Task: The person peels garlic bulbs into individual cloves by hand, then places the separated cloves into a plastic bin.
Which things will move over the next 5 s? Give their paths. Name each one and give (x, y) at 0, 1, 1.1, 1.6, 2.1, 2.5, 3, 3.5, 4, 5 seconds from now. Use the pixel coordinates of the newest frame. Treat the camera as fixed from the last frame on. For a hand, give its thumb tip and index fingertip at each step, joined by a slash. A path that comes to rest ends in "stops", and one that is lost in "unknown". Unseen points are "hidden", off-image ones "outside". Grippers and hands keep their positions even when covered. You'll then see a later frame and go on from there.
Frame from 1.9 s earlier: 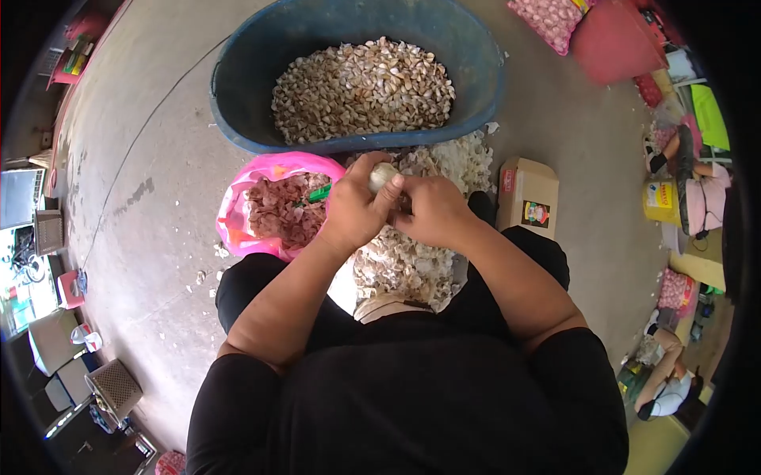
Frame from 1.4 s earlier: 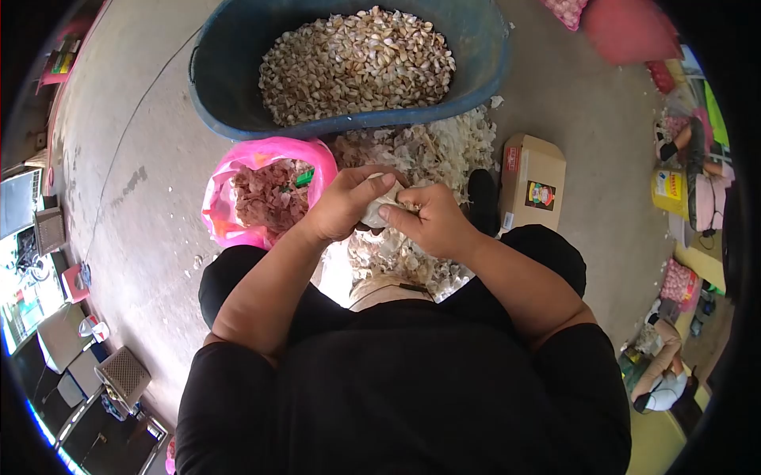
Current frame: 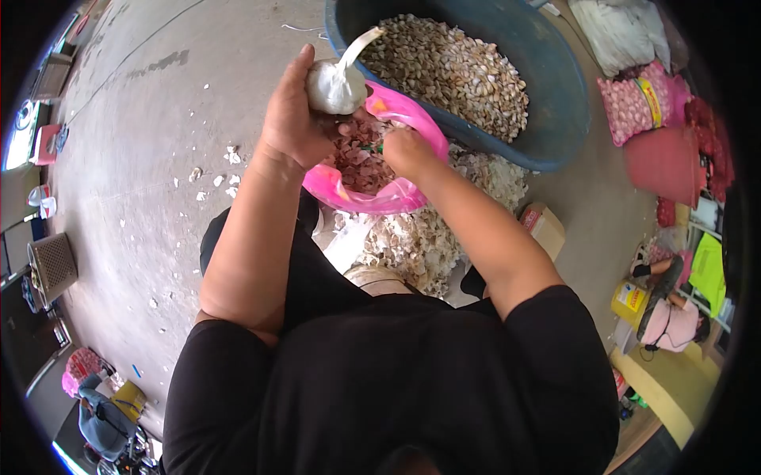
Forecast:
white garlic bulb: (335, 87) (433, 112) (462, 133) (501, 161) (454, 118) (438, 130) (507, 177) (507, 183) (518, 188) (523, 189)
green utility knife: (378, 148) (499, 175) (511, 179) (520, 185) (500, 170) (396, 141) stops
left hand: (306, 53)/(355, 69) (417, 68)/(442, 98) (452, 88)/(473, 122) (503, 118)/(507, 145) (433, 65)/(459, 101) (441, 91)/(445, 111) (526, 170)/(498, 161) (512, 150)/(513, 175) (519, 154)/(516, 169) (521, 157)/(518, 169)
right hand: (395, 143)/(395, 147) (508, 221)/(496, 205) (517, 234)/(513, 213) (530, 260)/(550, 239) (513, 233)/(529, 210) (472, 159)/(496, 123) (511, 200)/(511, 211) (517, 181)/(513, 190) (535, 180)/(526, 183) (532, 189)/(534, 181)

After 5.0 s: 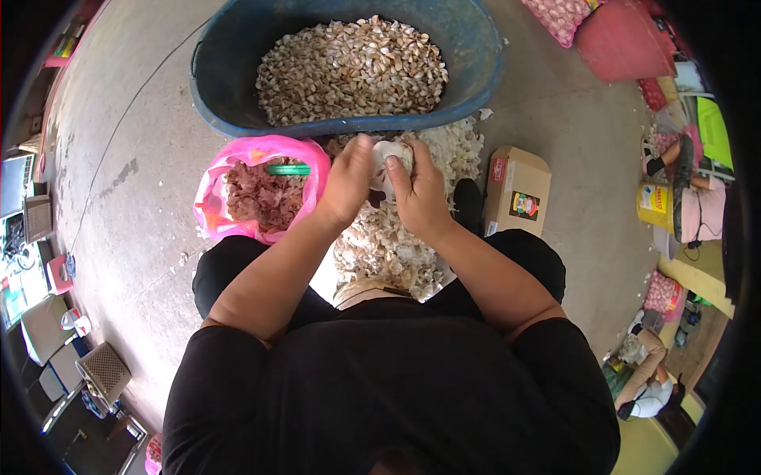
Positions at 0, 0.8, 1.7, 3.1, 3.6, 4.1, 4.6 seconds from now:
white garlic bulb: (389, 164) (392, 174) (385, 178) (374, 163) (374, 166) (380, 179) (363, 153)
left hand: (365, 134)/(382, 143) (377, 146)/(387, 153) (378, 156)/(374, 157) (365, 154)/(370, 148) (366, 147)/(379, 153) (359, 148)/(378, 153) (341, 132)/(351, 143)
right hand: (389, 161)/(398, 148) (399, 153)/(391, 153) (407, 167)/(407, 161) (395, 159)/(396, 146) (377, 159)/(387, 161) (402, 155)/(402, 160) (378, 168)/(383, 159)

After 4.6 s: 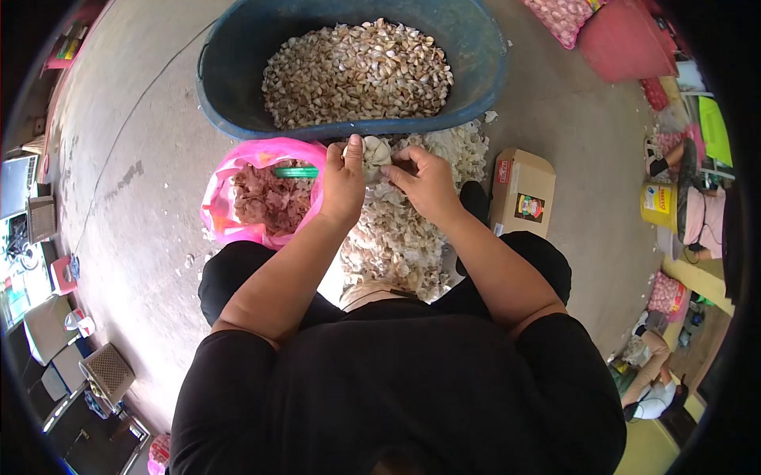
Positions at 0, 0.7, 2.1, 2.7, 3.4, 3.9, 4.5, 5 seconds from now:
white garlic bulb: (372, 157) (382, 166) (375, 172) (372, 175) (371, 173) (365, 173) (356, 169) (368, 181)
handful of garlic cloves: hidden hidden hidden hidden (408, 158) (410, 158) (411, 177) (402, 156)
left hand: (350, 135)/(360, 147) (371, 152)/(383, 165) (374, 160)/(380, 158) (368, 156)/(378, 157) (367, 155)/(375, 158) (363, 152)/(371, 155) (355, 145)/(364, 147) (364, 149)/(373, 149)
right hand: (387, 171)/(392, 163) (383, 166)/(393, 167) (402, 145)/(396, 155) (390, 175)/(392, 169) (397, 154)/(399, 152) (411, 150)/(402, 143) (392, 176)/(397, 173) (406, 143)/(401, 145)

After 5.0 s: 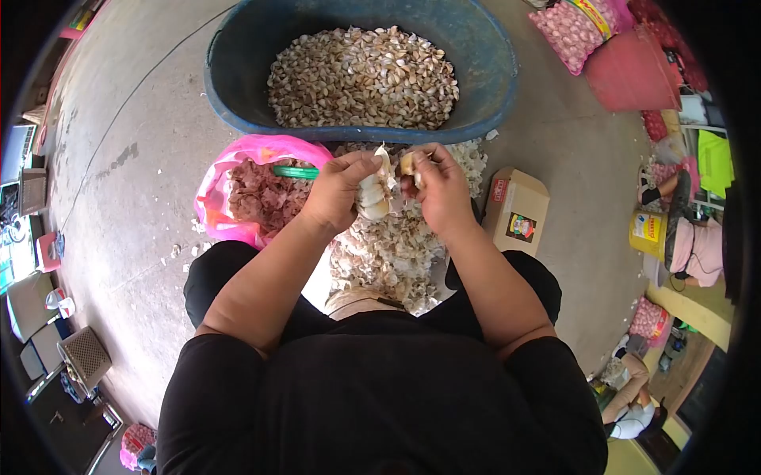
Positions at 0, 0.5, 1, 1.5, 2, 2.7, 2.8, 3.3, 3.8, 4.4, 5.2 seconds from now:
white garlic bulb: (375, 190) (375, 197) (374, 189) (362, 178) (371, 161) (392, 186) (392, 190) (388, 195) (383, 162) (391, 171) (384, 160)
handful of garlic cloves: (411, 169) (407, 189) (403, 192) (420, 101) hidden hidden hidden hidden hidden hidden hidden
left hand: (374, 158)/(383, 158) (395, 190)/(388, 179) (389, 198)/(386, 182) (360, 150)/(368, 151) (376, 151)/(363, 146) (380, 168)/(390, 168) (374, 161)/(388, 165) (402, 191)/(400, 181) (383, 164)/(384, 153) (386, 175)/(390, 157) (387, 162)/(386, 159)
right hand: (417, 156)/(411, 158) (398, 168)/(396, 172) (397, 175)/(395, 171) (464, 117)/(440, 118) (390, 162)/(390, 160) (388, 180)/(402, 185) (395, 174)/(404, 179) (399, 171)/(399, 173) (392, 169)/(402, 178) (407, 160)/(401, 181) (413, 154)/(414, 161)

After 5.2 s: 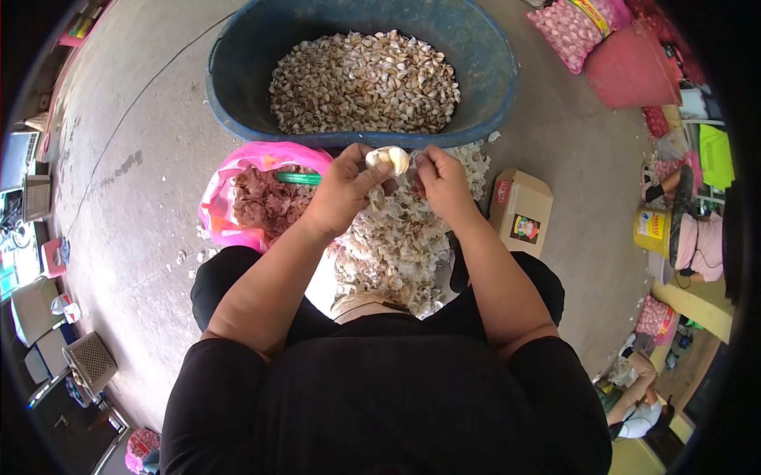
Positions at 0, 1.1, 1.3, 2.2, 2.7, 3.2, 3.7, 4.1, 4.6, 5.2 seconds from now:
white garlic bulb: (385, 165) (380, 185) (379, 187) (392, 173) (383, 182) (379, 182) (381, 178) (382, 177) (367, 174) (377, 178)
handful of garlic cloves: hidden (420, 165) (419, 163) (424, 173) (408, 180) (408, 179) (410, 167) (419, 176) (414, 175) (405, 129)
left hand: (388, 167)/(387, 164) (384, 167)/(396, 159) (384, 172)/(394, 162) (397, 173)/(403, 165) (392, 193)/(388, 178) (384, 194)/(381, 178) (393, 184)/(389, 173) (388, 180)/(387, 170) (371, 158)/(375, 151) (383, 176)/(383, 166)
right hand: (414, 158)/(415, 166) (423, 148)/(415, 155) (417, 159)/(417, 159) (422, 154)/(425, 159) (407, 165)/(399, 169) (386, 182)/(392, 170) (415, 151)/(409, 162) (399, 171)/(401, 176) (388, 177)/(392, 176) (411, 154)/(410, 165)

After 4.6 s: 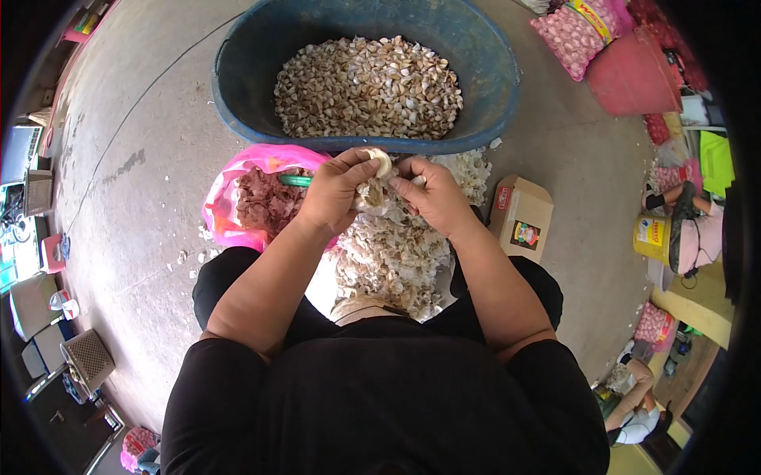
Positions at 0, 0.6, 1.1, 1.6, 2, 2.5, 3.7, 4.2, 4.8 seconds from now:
white garlic bulb: (372, 178) (381, 182) (358, 193) (382, 177) (376, 169) (385, 169) (402, 168) stops
handful of garlic cloves: (417, 180) (409, 135) (402, 99) hidden hidden hidden hidden hidden hidden
left hand: (376, 162)/(380, 156) (387, 181)/(387, 171) (348, 146)/(369, 157) (374, 162)/(376, 165) (397, 177)/(384, 164) (383, 167)/(386, 176) (408, 186)/(396, 156) (401, 184)/(394, 146) (391, 161)/(396, 167)
right hand: (393, 182)/(396, 181) (415, 160)/(413, 170) (447, 121)/(415, 125) (381, 193)/(392, 195) (403, 173)/(412, 173) (395, 172)/(401, 183) (431, 150)/(413, 161) (413, 156)/(410, 173) (413, 165)/(397, 181)

